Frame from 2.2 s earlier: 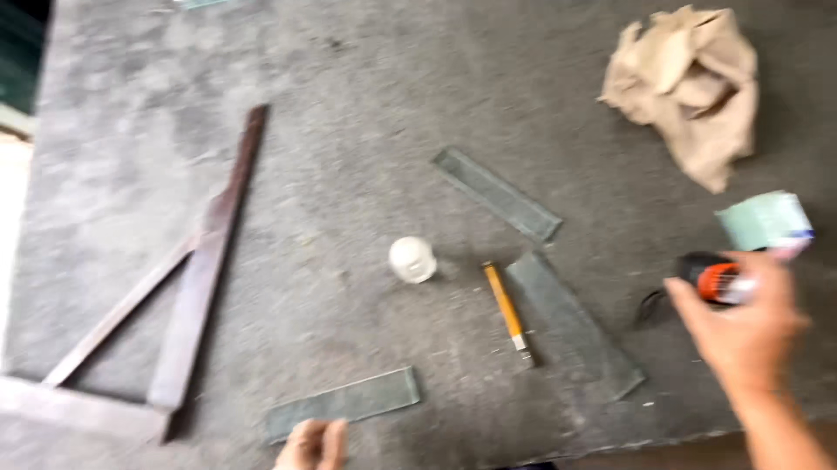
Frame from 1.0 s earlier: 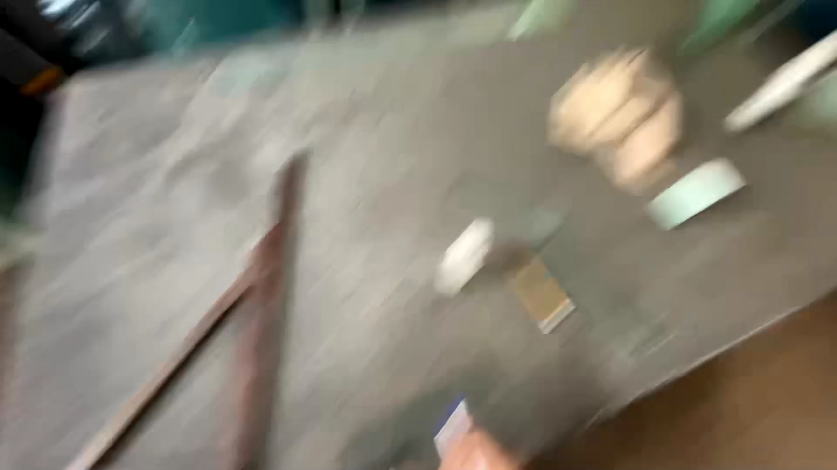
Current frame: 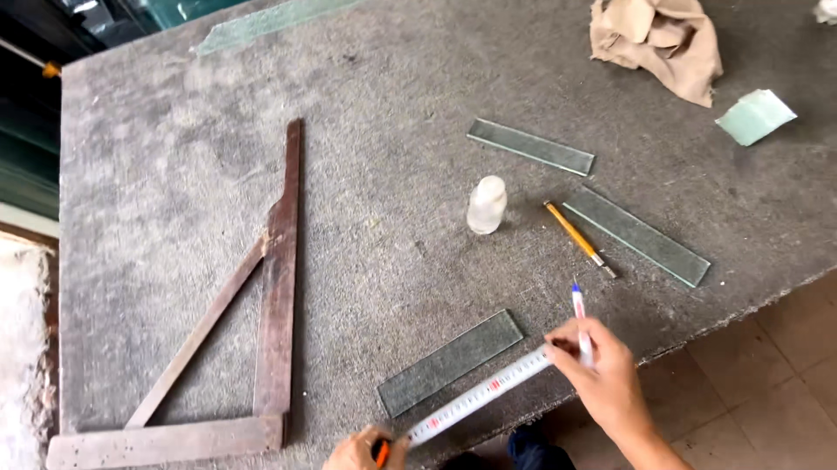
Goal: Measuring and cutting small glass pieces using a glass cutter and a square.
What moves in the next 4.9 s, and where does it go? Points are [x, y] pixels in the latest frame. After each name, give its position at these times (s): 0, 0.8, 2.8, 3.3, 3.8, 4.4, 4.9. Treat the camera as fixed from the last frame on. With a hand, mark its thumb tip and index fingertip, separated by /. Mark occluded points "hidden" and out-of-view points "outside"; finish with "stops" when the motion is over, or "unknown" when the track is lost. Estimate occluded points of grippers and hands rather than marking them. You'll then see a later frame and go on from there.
black and orange tape measure: [381, 450] [373, 402] hidden hidden outside outside outside
white marker with blue tip: [581, 321] [565, 355] hidden hidden outside outside outside
left hand: [409, 441]/[392, 444] [402, 393]/[372, 392] unknown

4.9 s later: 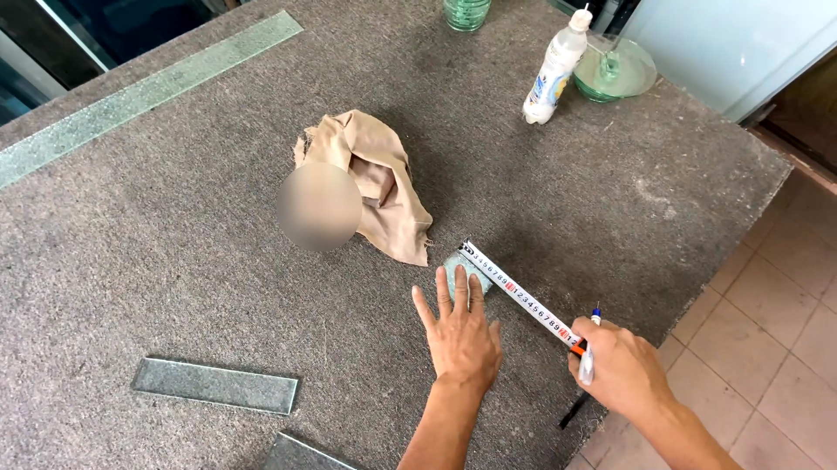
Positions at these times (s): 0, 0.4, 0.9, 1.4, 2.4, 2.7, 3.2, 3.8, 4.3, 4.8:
black and orange tape measure: [581, 349] [580, 347] outside outside outside outside outside outside outside outside
white marker with blue tip: [590, 347] [593, 350] outside outside outside outside outside outside outside [326, 469]
left hand: [498, 323]/[474, 275] [499, 325]/[474, 277] outside outside outside outside outside outside outside outside
right hand: [576, 360]/[584, 348] [565, 356]/[573, 341] outside outside outside outside outside outside outside outside/[359, 437]

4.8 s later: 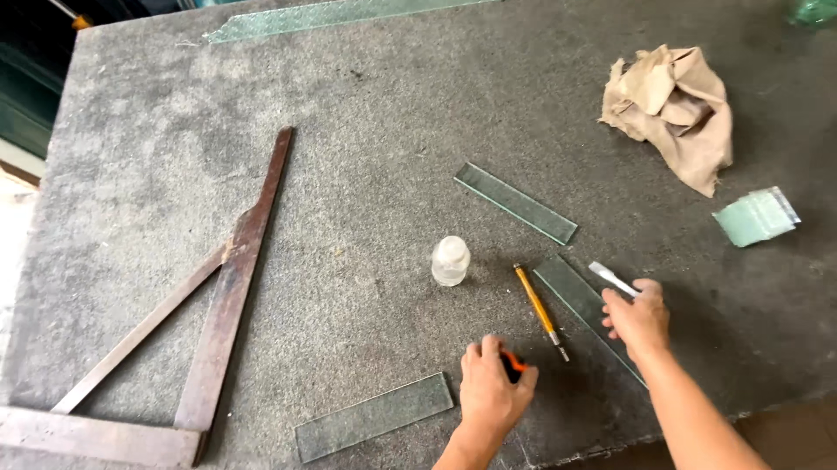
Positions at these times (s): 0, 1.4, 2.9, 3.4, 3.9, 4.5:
large wooden set square: [225, 303] [347, 314] [352, 296] [350, 291] [345, 293] [342, 293]
orange-handled glass cutter: [540, 311] [466, 413] [435, 422] [433, 420] [474, 408] [466, 411]
left hand: [533, 370]/[504, 349] outside/[349, 440] [360, 460]/[343, 424] stops
right hand: [607, 293]/[632, 284] [447, 421]/[453, 435] [404, 430]/[410, 456] [403, 429]/[410, 456] [438, 409]/[427, 429] [421, 402]/[419, 399]

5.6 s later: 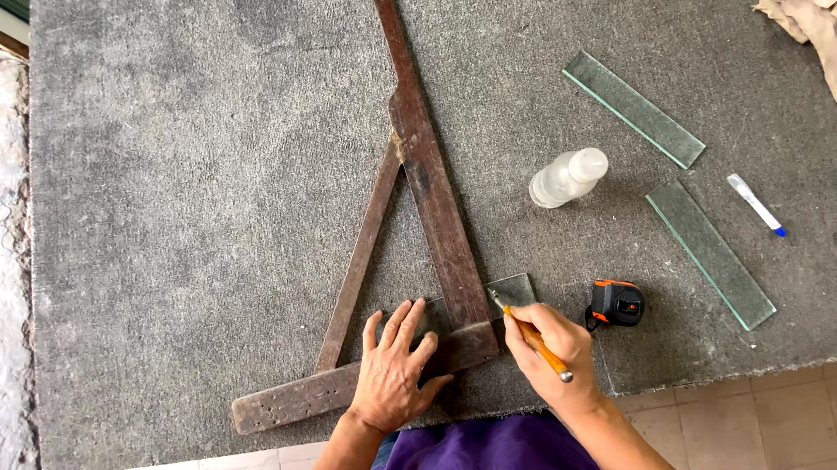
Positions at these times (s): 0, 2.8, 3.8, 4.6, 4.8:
short clear glass strip: [458, 308] [482, 342] [467, 349] [425, 300] [425, 300]
large wooden set square: [437, 202] [437, 202] [437, 202] [304, 189] [310, 186]
orange-handled glass cutter: [531, 337] [656, 216] [656, 216] [656, 216] [646, 215]
left hand: [452, 378]/[433, 341] [440, 301]/[481, 272] [460, 352]/[486, 320] [339, 316]/[295, 261] unknown
right hand: [507, 317]/[514, 324] [502, 377]/[493, 396] [487, 395]/[493, 384] [638, 283]/[635, 282] [644, 237]/[651, 231]

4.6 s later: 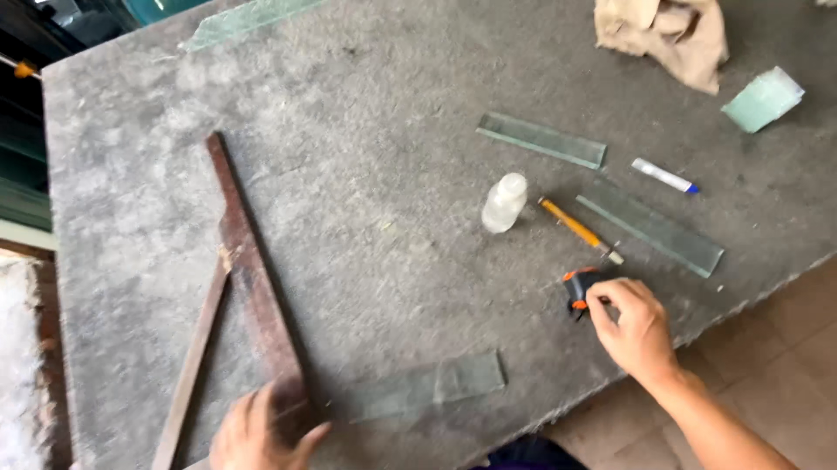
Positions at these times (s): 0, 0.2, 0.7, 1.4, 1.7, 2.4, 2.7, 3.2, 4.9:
large wooden set square: [263, 311] [272, 305] [290, 294] [386, 296] [382, 291] [382, 289] [244, 291] stops
orange-handled glass cutter: [579, 230] [579, 232] [607, 223] [494, 362] [473, 385] [470, 382] [474, 377] [513, 382] hidden
right hand: [595, 297]/[591, 298] [590, 252]/[594, 245] [622, 271]/[622, 262] [478, 380]/[477, 391] [454, 404]/[457, 412] [447, 406]/[454, 420] [462, 395]/[463, 413] [478, 379]/[475, 371] unknown

